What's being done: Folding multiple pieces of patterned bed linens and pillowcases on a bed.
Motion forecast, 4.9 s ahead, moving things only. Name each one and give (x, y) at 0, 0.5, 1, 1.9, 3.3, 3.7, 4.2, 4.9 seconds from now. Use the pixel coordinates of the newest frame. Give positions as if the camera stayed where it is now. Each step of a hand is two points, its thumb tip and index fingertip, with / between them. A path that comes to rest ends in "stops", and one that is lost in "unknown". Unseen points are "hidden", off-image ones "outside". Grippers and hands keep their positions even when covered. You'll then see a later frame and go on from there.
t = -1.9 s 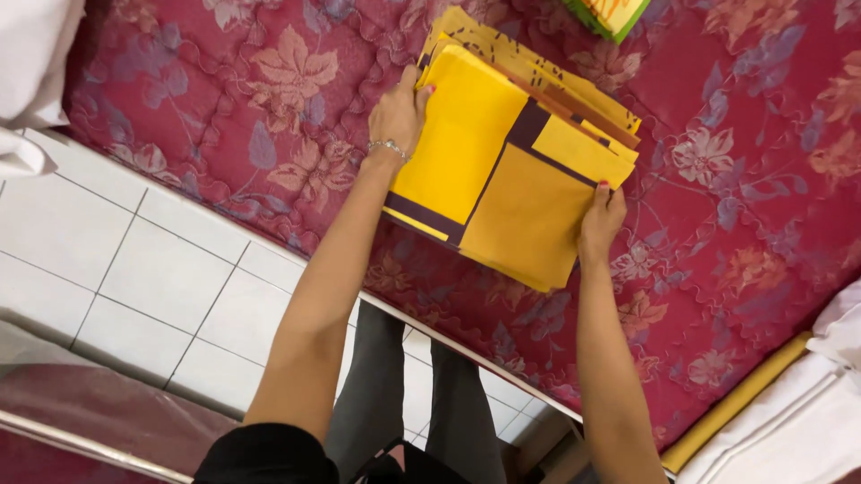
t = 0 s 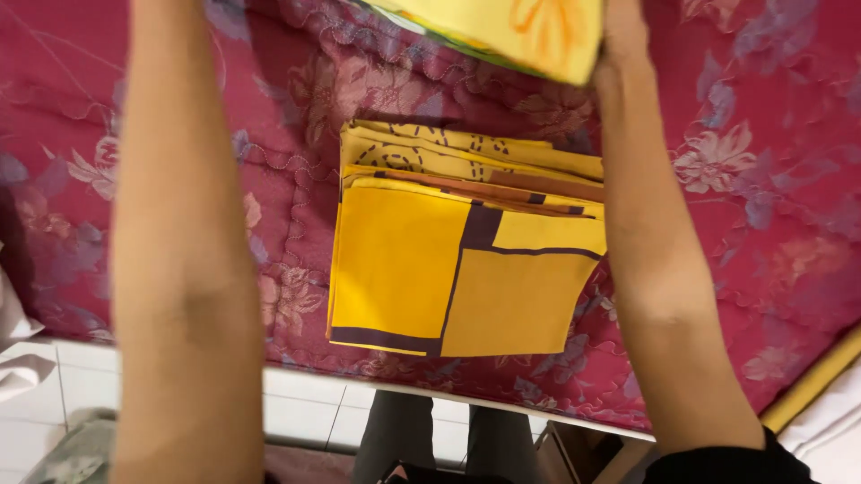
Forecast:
stack of folded yellow and brown geometric linens: (464, 245) (464, 245) (464, 245) (464, 245) (418, 118) (427, 79) (443, 35) outside
stack of folded yellow and green floral linens: (491, 30) (514, 183) (496, 292) (487, 381) (479, 336) (502, 296) outside outside
left hand: outside (367, 215)/(369, 156) (420, 304)/(399, 245) (425, 313)/(392, 252) (367, 250)/(328, 241) (340, 236)/(335, 215) outside outside

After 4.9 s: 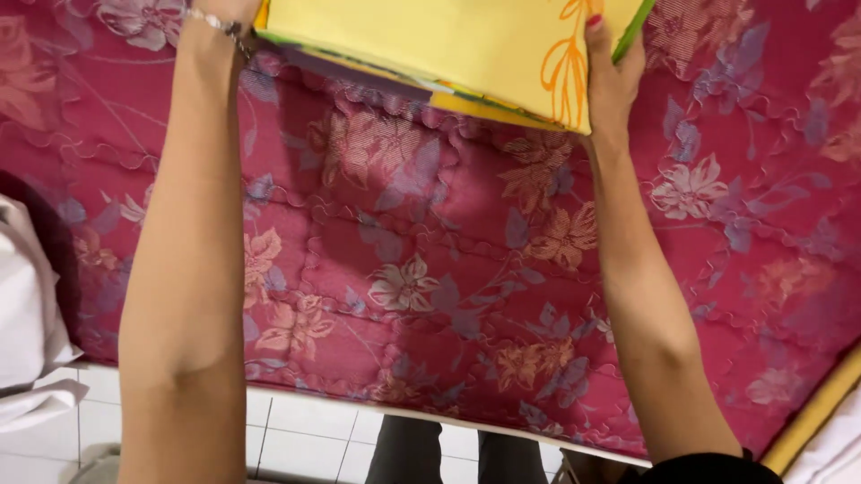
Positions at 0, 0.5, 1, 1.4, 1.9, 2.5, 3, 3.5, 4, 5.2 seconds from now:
stack of folded yellow and brown geometric linens: (451, 105) (334, 66) stops
stack of folded yellow and green floral linens: (437, 43) outside stops
left hand: outside (343, 13)/(316, 3) (346, 28)/(302, 9) (326, 237)/(295, 189) outside outside outside outside outside unknown
right hand: (597, 22)/(595, 4) (522, 0)/outside (467, 29)/(486, 18) (479, 303)/(507, 250) outside outside outside unknown

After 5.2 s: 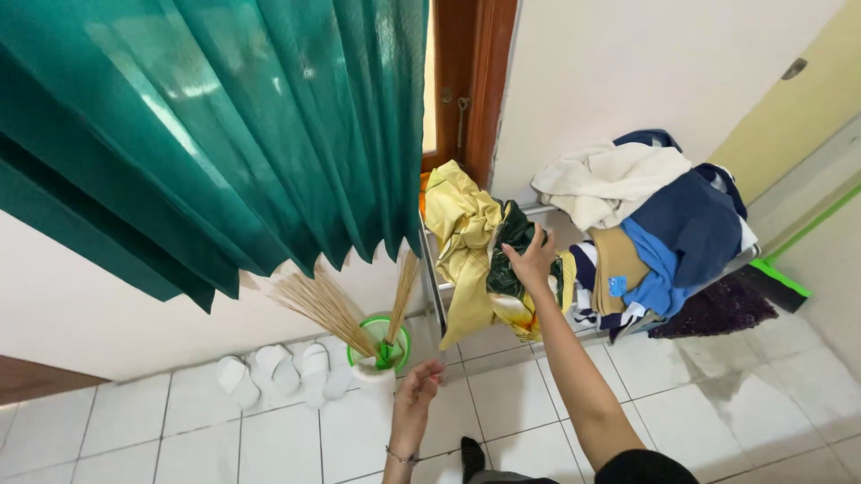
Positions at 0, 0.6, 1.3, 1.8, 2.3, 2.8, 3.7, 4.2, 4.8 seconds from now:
dark green and yellow floral bed sheet: (484, 255) (510, 257) (576, 358) outside hidden hidden hidden hidden hidden
left hand: (434, 382)/(436, 365) (476, 353)/(481, 335) (538, 400)/(558, 389) outside outside unknown
right hand: (503, 247)/(536, 224) (512, 374)/(517, 365) outside outside outside outside unknown

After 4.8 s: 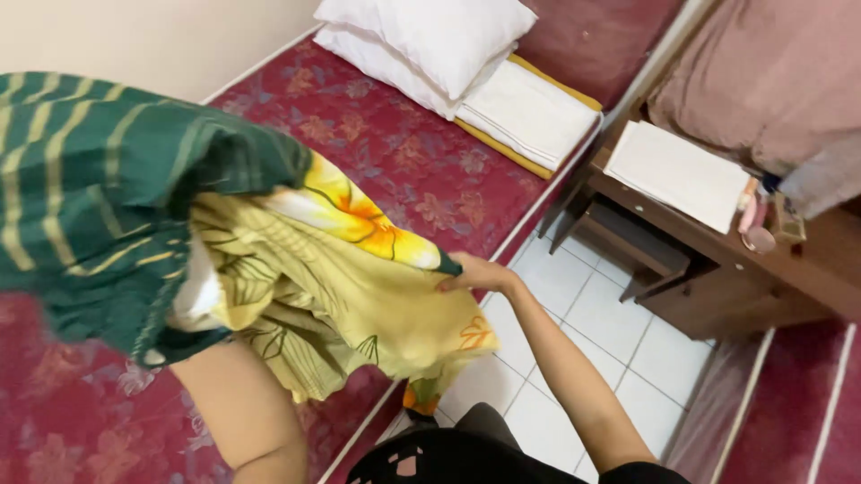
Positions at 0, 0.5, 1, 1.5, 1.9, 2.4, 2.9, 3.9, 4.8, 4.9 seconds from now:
dark green and yellow floral bed sheet: (276, 249) (270, 136) (299, 121) (348, 222) (352, 229) (347, 239) (351, 241) (374, 212) (333, 234) (332, 234)
left hand: (119, 173)/(108, 122) (7, 177)/outside (71, 167)/(45, 166) (346, 286)/(328, 280) (392, 277)/(409, 272) (379, 275)/(390, 270) (370, 287)/(380, 278) (269, 290)/(270, 276) (260, 328)/(263, 308) (241, 352)/(243, 325)
right hand: (442, 291)/(432, 278) outside (490, 20)/(471, 42) (415, 237)/(415, 238) (425, 276)/(405, 267) (436, 234)/(425, 255) (435, 213)/(425, 221) (548, 96)/(532, 92) (346, 262)/(344, 256) (348, 260)/(344, 257)

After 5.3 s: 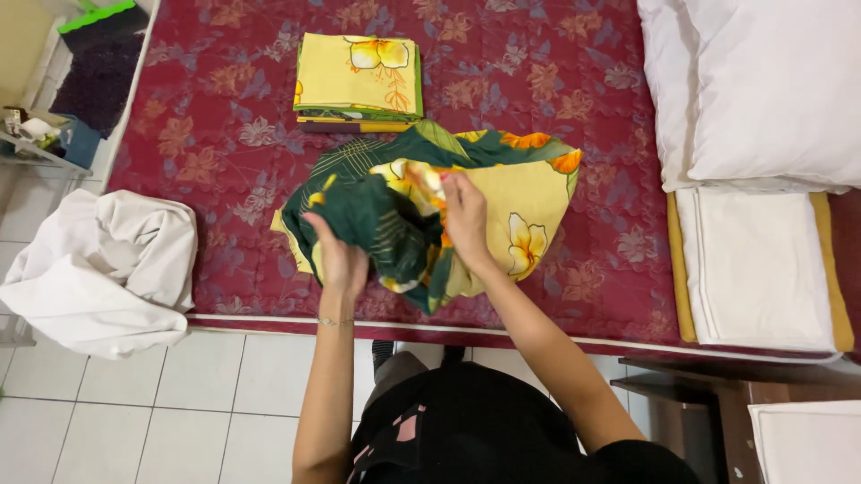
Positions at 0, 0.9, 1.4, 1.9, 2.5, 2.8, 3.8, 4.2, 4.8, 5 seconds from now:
dark green and yellow floral bed sheet: (430, 208) (430, 218) (429, 221) (438, 259) (419, 344) (429, 381) (511, 348) (543, 328) (537, 299) (530, 305)
left hand: (308, 216)/(352, 190) (387, 242)/(403, 233) (348, 238)/(359, 227) (172, 312)/(182, 285) outside (292, 443)/(285, 399) (580, 469)/(546, 402) outside/(588, 458) outside/(578, 410) (509, 426)/(467, 393)
right hand: (438, 183)/(433, 186) (455, 205)/(449, 198) (515, 190)/(508, 189) (729, 230)/(721, 218) outside (680, 345)/(681, 339) outside/(570, 423) outside/(603, 446) (597, 434)/(589, 410) (617, 386)/(617, 377)

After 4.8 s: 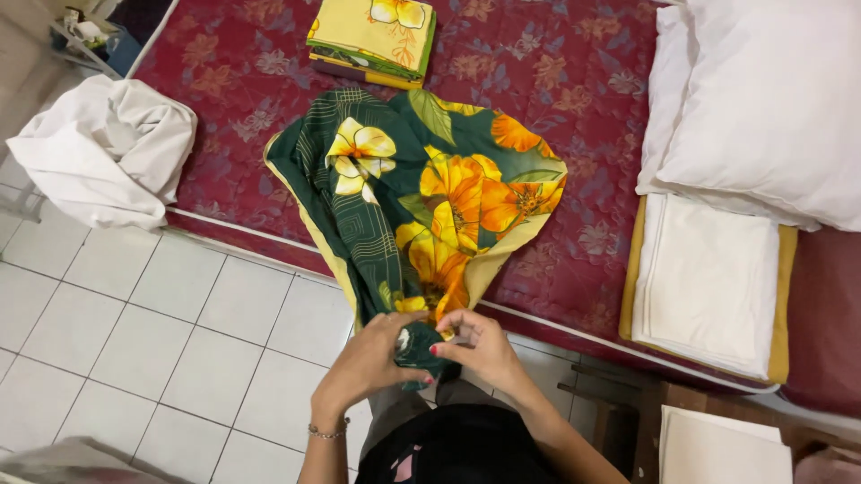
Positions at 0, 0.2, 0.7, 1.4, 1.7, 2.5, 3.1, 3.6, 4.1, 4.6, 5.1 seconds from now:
dark green and yellow floral bed sheet: (410, 208) (405, 213) (384, 167) (406, 162) (408, 175) (401, 140) (375, 166) (363, 169) (365, 160) (360, 163) (376, 154)
left hand: (429, 380)/(420, 312) (353, 310)/(325, 275) (368, 178)/(311, 126) (397, 242)/(403, 229) (417, 294)/(416, 290) (415, 222)/(418, 202) (377, 201)/(378, 188) (322, 184)/(317, 187) (288, 147)/(285, 151) (265, 150)/(252, 149) (324, 165)/(318, 167)
right hand: (439, 346)/(441, 326) (470, 308)/(473, 301) (480, 214)/(477, 208) (486, 201)/(490, 191) (500, 195)/(504, 173) (431, 211)/(423, 205) (438, 211)/(440, 218) (439, 209)/(434, 210) (469, 203)/(466, 205) (463, 182)/(450, 189) (484, 132)/(476, 133)

